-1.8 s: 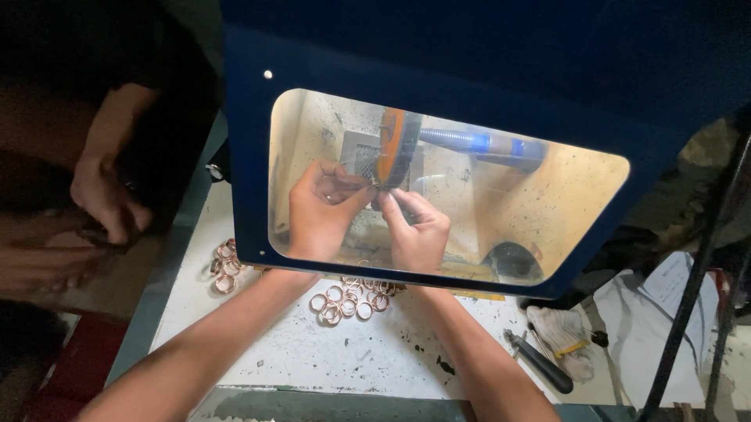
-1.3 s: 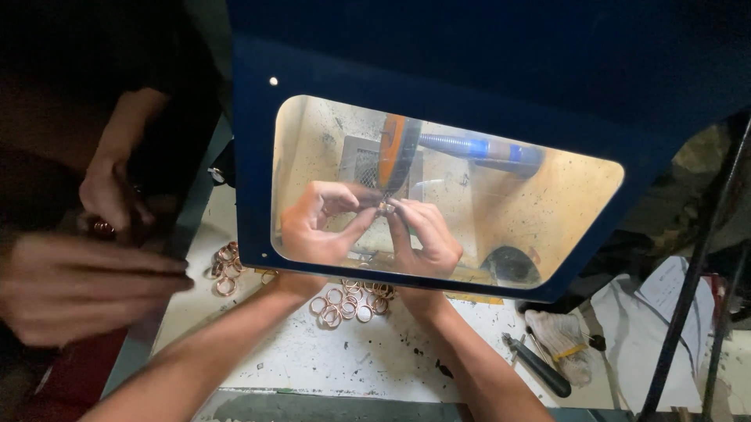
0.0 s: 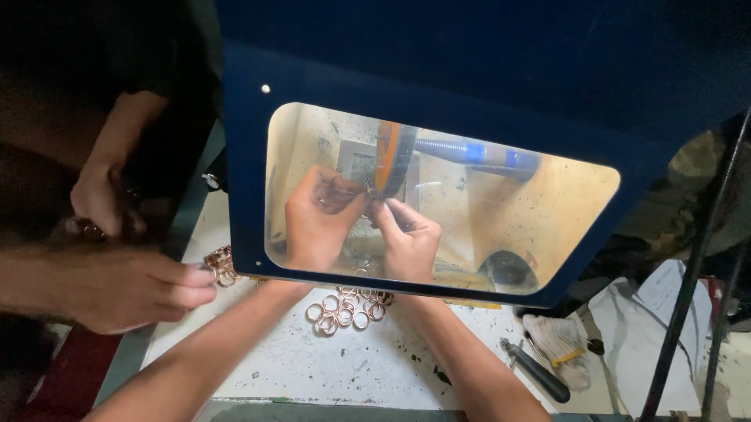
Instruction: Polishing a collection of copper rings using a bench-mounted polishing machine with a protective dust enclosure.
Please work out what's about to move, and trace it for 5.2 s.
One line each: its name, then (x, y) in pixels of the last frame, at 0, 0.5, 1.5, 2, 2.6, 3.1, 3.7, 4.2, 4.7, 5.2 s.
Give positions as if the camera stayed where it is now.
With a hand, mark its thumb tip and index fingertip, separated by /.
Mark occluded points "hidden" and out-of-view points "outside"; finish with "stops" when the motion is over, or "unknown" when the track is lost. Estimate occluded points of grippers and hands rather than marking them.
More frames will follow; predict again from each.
left hand: (366, 197)/(342, 190) (366, 212)/(344, 216) (372, 199)/(349, 180) (373, 201)/(350, 184) (365, 195)/(341, 198) (371, 209)/(347, 217) (367, 202)/(349, 198) (369, 197)/(354, 185) stops
right hand: (374, 200)/(372, 192) (375, 212)/(374, 202) (370, 203)/(369, 193) (376, 206)/(379, 192) (377, 207)/(378, 195) (379, 210)/(377, 200) (376, 211)/(382, 206) (371, 210)/(377, 201) (366, 208)/(368, 205) (365, 204)/(367, 202)

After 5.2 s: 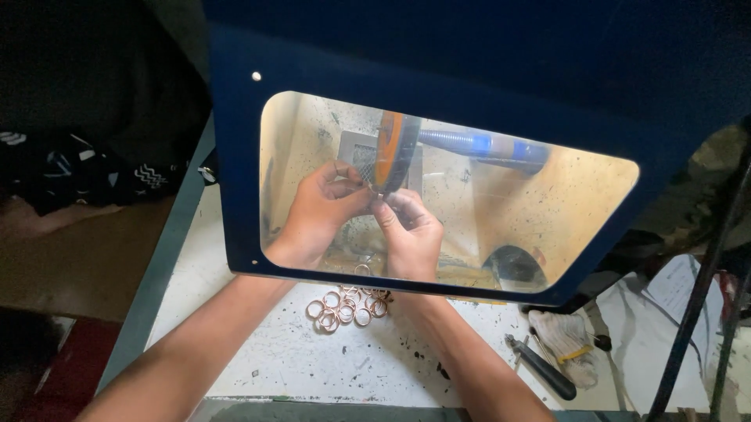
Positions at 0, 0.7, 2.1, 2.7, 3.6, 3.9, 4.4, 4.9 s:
left hand: (376, 191)/(362, 181) (379, 194)/(367, 184) (379, 201)/(377, 187) (378, 206)/(380, 188) (382, 199)/(374, 193) (381, 199)/(377, 186) (376, 196)/(372, 175) (374, 198)/(369, 180)
right hand: (368, 199)/(370, 196) (373, 201)/(378, 196) (382, 209)/(376, 197) (371, 216)/(370, 202) (389, 200)/(380, 193) (377, 206)/(374, 195) (373, 206)/(370, 192) (368, 210)/(370, 191)

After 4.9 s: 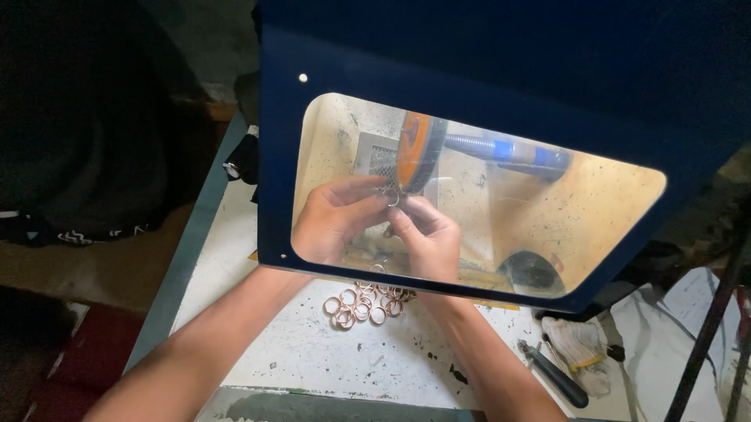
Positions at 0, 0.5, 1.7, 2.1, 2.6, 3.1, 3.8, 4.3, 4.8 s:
copper ring: (392, 197) (398, 217) (398, 198) stops
left hand: (395, 199)/(391, 181) (401, 220)/(402, 203) (396, 192)/(392, 183) (403, 196)/(397, 189) (400, 196)/(394, 191) (397, 196)/(386, 184) (400, 192)/(380, 181) (393, 191)/(378, 180) (402, 191)/(386, 183)
right hand: (389, 210)/(391, 192) (398, 208)/(396, 204) (402, 201)/(395, 193) (407, 201)/(400, 194) (406, 203)/(398, 196) (398, 207)/(404, 199) (392, 203)/(399, 198) (383, 205)/(393, 195) (394, 201)/(398, 198)

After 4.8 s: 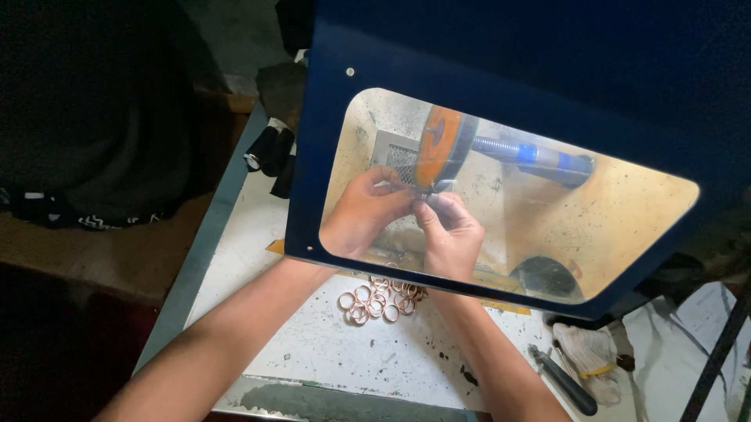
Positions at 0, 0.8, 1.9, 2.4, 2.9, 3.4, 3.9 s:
copper ring: (420, 196) (422, 198) (423, 199) (422, 196) (417, 210) (424, 221) (426, 202)
left hand: (423, 190)/(406, 181) (422, 193)/(409, 183) (421, 194)/(411, 183) (424, 189)/(412, 183) (414, 210)/(399, 190) (419, 219)/(405, 200) (429, 197)/(407, 191)
right hand: (413, 200)/(417, 197) (410, 199)/(415, 196) (412, 204)/(419, 197) (412, 199)/(416, 196) (406, 218)/(415, 215) (414, 228)/(421, 227) (410, 210)/(418, 204)

